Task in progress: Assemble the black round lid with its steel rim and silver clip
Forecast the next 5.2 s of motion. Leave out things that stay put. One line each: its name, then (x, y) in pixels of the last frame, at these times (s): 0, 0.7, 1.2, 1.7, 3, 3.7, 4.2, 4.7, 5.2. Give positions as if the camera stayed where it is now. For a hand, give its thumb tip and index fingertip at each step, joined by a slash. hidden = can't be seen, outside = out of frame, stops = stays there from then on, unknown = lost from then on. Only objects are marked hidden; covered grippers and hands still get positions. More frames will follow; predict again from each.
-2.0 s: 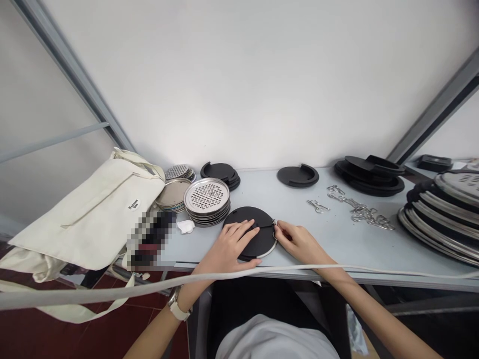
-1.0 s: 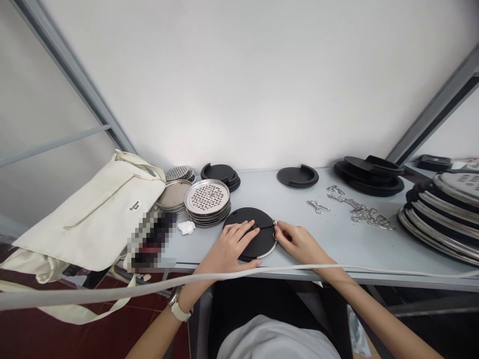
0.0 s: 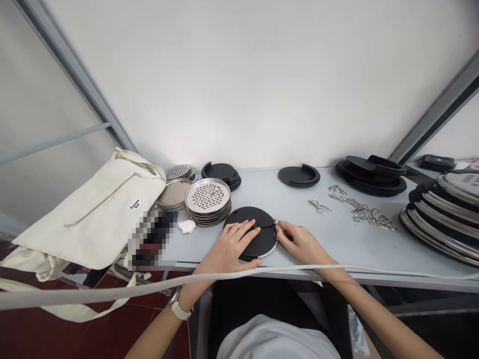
right hand: (276, 229)/(284, 240) (276, 229)/(283, 239) (276, 229)/(282, 240) (276, 229)/(282, 240) (278, 229)/(282, 240) (278, 227)/(278, 234) (277, 229)/(277, 236) (278, 227)/(285, 235) (276, 223)/(277, 230)

